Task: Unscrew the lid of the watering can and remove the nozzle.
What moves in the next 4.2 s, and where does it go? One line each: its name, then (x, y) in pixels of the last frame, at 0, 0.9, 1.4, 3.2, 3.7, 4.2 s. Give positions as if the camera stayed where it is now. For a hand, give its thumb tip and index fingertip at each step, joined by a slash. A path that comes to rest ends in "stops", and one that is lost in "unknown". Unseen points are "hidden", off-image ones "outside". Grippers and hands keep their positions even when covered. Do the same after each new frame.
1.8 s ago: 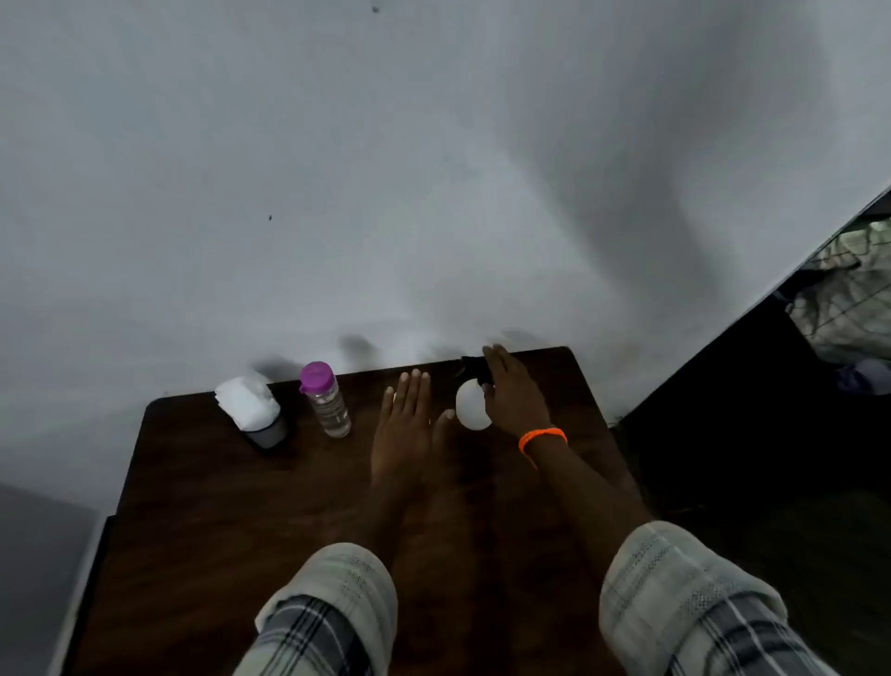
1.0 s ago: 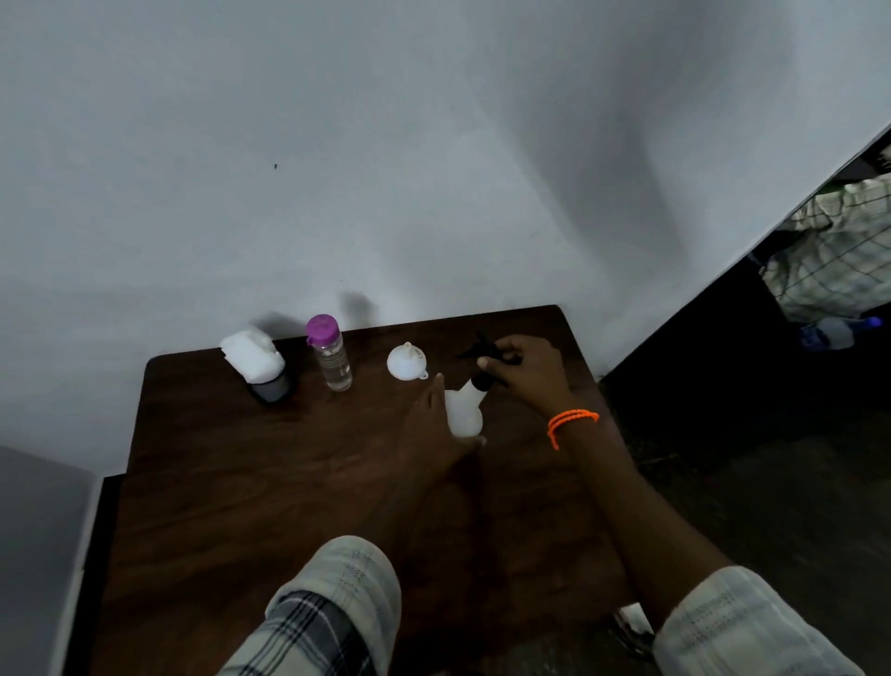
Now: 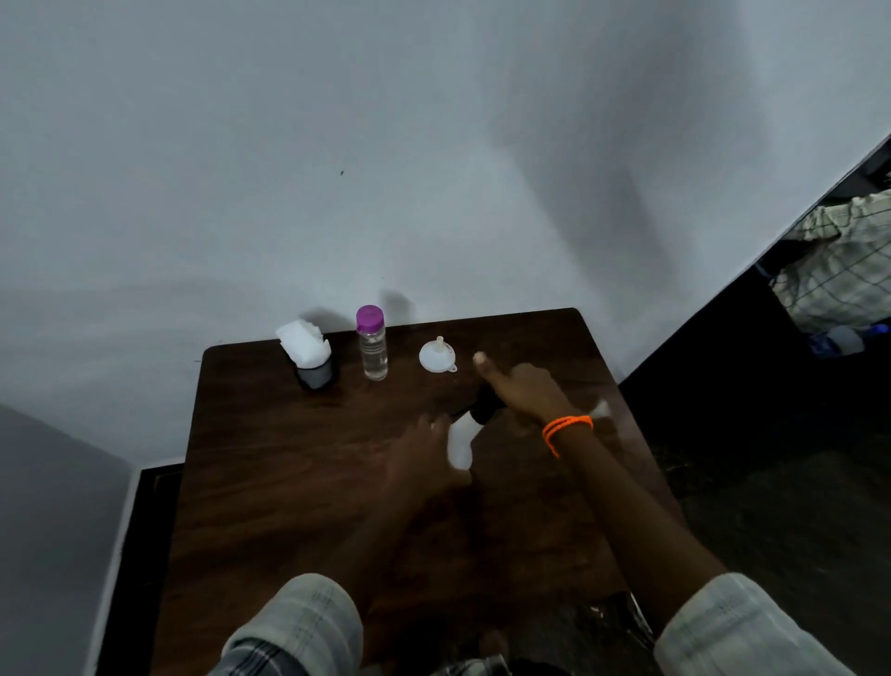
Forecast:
white plastic spray bottle: (461, 445) (451, 461) (451, 486) hidden (463, 452) (465, 450)
black spray nozzle with tube: (489, 396) (479, 445) (476, 419) (454, 385) (455, 381) (466, 389)
left hand: (473, 476)/(448, 423) (461, 482)/(438, 445) (466, 514)/(452, 459) unknown
right hand: (475, 355)/(500, 398) (476, 431)/(483, 404) (481, 424)/(450, 403) (441, 417)/(453, 389) (455, 412)/(469, 369) (460, 412)/(461, 368)

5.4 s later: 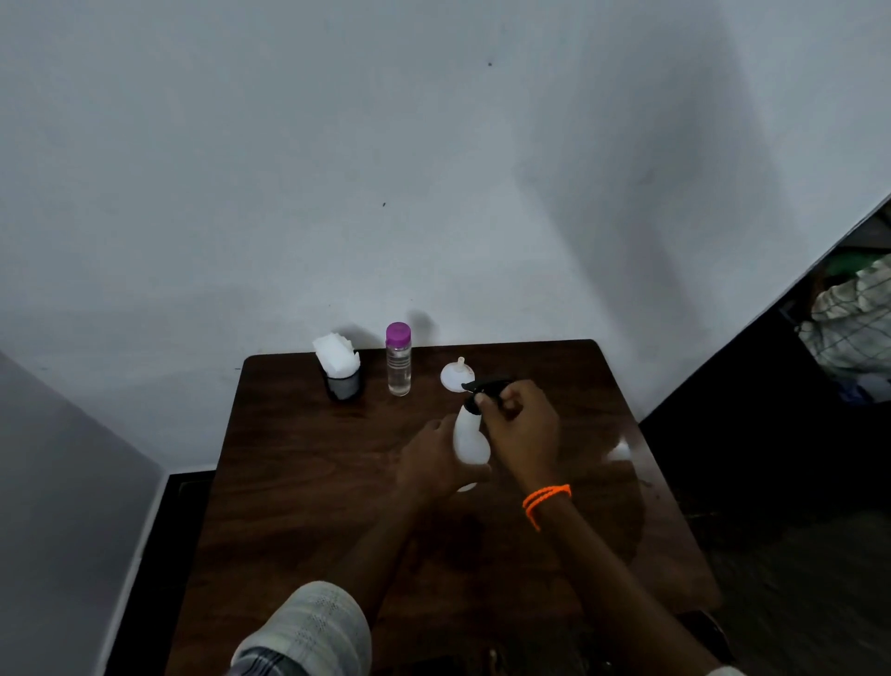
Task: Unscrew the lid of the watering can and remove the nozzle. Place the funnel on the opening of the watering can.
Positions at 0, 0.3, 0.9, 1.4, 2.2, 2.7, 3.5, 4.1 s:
white plastic spray bottle: (472, 445) (475, 445) (465, 449) (454, 449) (452, 460) (441, 459) (450, 476) (443, 478)
black spray nozzle with tube: (489, 392) (493, 392) (568, 352) (570, 410) (578, 430) (599, 419) (502, 442) (497, 449)
left hand: (492, 470)/(466, 424) (497, 473)/(471, 420) (486, 478)/(461, 421) (476, 479)/(447, 428) (472, 491)/(444, 437) (459, 488)/(434, 435) (458, 491)/(435, 444) (412, 497)/(398, 451)
right hand: (481, 401)/(501, 405) (466, 398)/(495, 397) (538, 353)/(568, 345) (563, 396)/(572, 398) (571, 420)/(576, 419) (599, 410)/(608, 412) (488, 444)/(507, 425) (487, 430)/(506, 427)

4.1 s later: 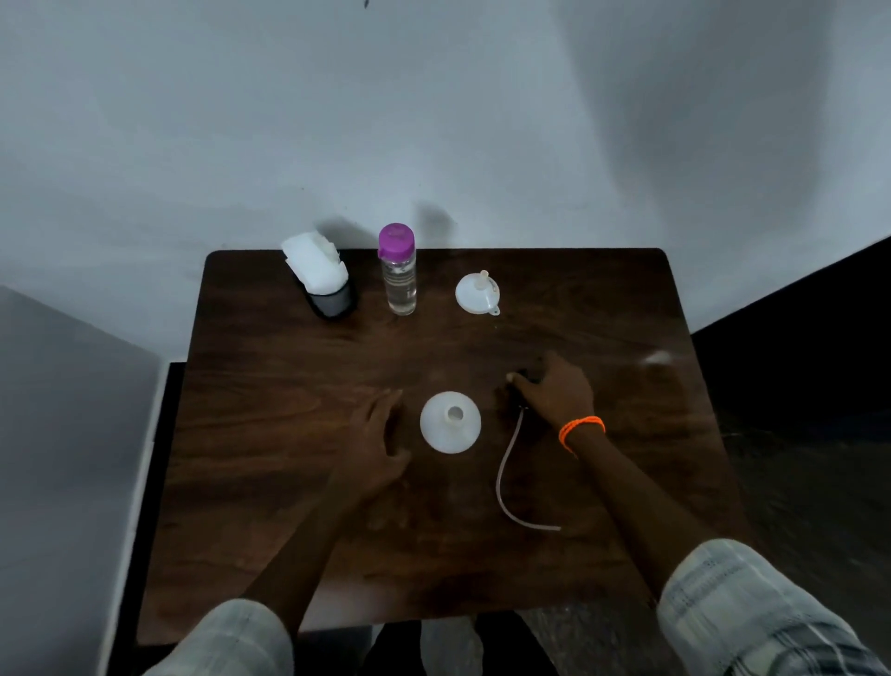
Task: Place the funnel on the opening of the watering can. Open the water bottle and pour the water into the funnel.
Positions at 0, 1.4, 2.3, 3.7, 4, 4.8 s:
small white funnel: (477, 293) (488, 290) (515, 353) (461, 408) stops
left hand: (409, 452)/(395, 394) (478, 302)/(459, 275) (497, 330)/(497, 303) (423, 407)/(425, 404) (417, 405)/(420, 402) (388, 300)/(375, 298)
right hand: (509, 376)/(534, 371) (478, 304)/(490, 293) (528, 369)/(533, 354) (471, 433)/(481, 413) (479, 414)/(488, 412) (461, 316)/(477, 311)

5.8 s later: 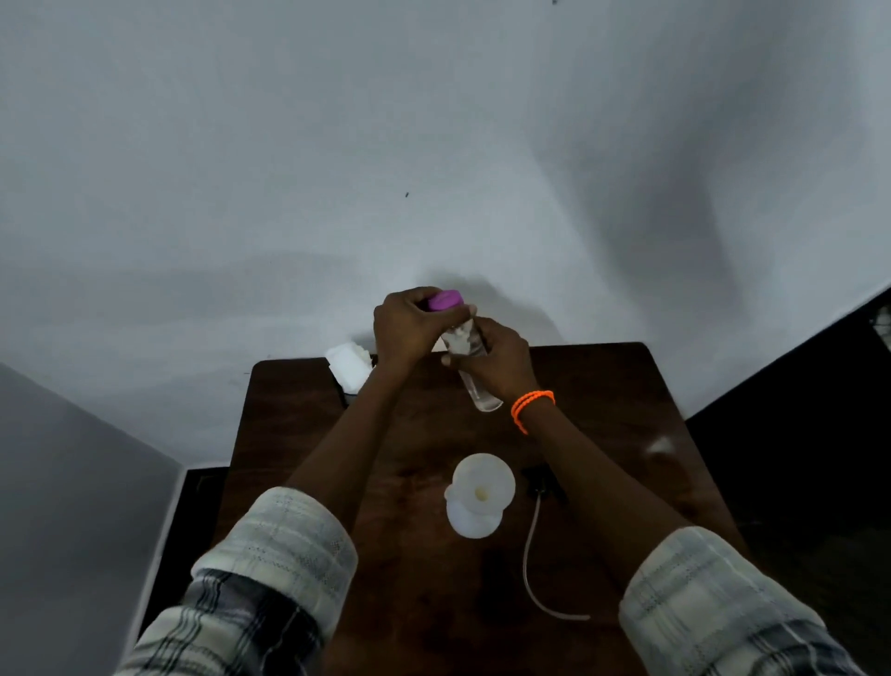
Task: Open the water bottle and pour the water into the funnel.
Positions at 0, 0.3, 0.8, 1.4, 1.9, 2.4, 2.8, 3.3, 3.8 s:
clear water bottle: (471, 362) (486, 363) (478, 417) (492, 438) (503, 427) (505, 426) stops
purple bottle cap: (445, 301) (470, 291) (468, 339) (475, 358) (489, 353) stops
left hand: (474, 305)/(453, 301) (467, 294)/(473, 267) (473, 352)/(483, 297) (519, 381)/(492, 320) (520, 370)/(496, 324) (496, 367)/(494, 316) (500, 364)/(494, 323) (495, 374)/(491, 320) (503, 379)/(496, 328)
right hand: (443, 361)/(458, 331) (466, 365)/(471, 336) (465, 429)/(458, 394) (466, 447)/(475, 418) (483, 441)/(489, 413) (483, 437)/(491, 407) stops

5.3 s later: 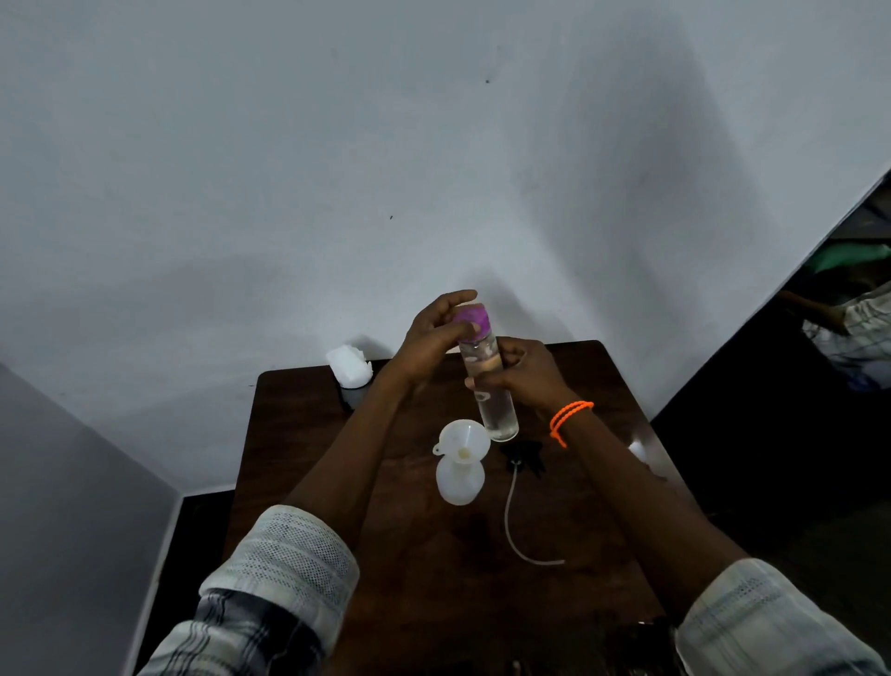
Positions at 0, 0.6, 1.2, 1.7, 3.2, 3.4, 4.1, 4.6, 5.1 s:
clear water bottle: (489, 383) (501, 385) (524, 429) (521, 437) (531, 424) (531, 423) (534, 421) stops
purple bottle cap: (472, 322) (423, 335) (407, 453) (418, 472) stops
left hand: (476, 331)/(475, 303) (420, 324)/(436, 325) (426, 435)/(419, 441) (444, 451)/(436, 459) stops
right hand: (472, 386)/(477, 361) (486, 395)/(490, 368) (511, 451)/(512, 422) (510, 459)/(505, 419) (516, 436)/(517, 407) (515, 436)/(516, 403) (520, 436)/(518, 396) (524, 435)/(521, 393) (519, 428)/(520, 389)

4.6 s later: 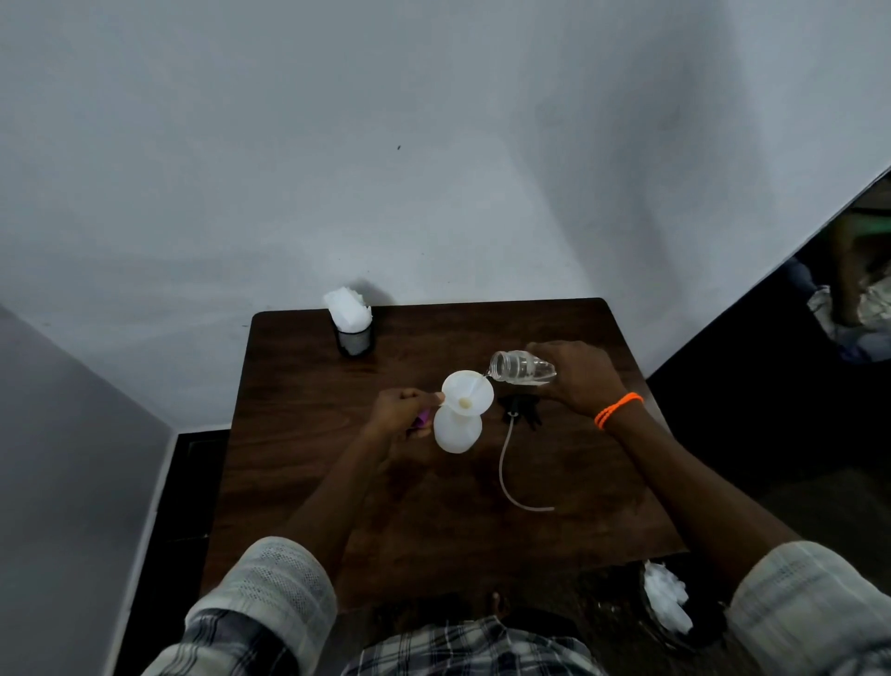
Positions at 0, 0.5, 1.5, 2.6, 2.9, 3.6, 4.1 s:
clear water bottle: (540, 372) (540, 368) (541, 367) (544, 363) (546, 364) (546, 357) (545, 353)
right hand: (527, 386)/(527, 344) (523, 379)/(527, 340) (520, 383)/(526, 340) (532, 377)/(531, 337) (531, 377)/(532, 337) (541, 371)/(533, 331) (540, 365)/(530, 330)

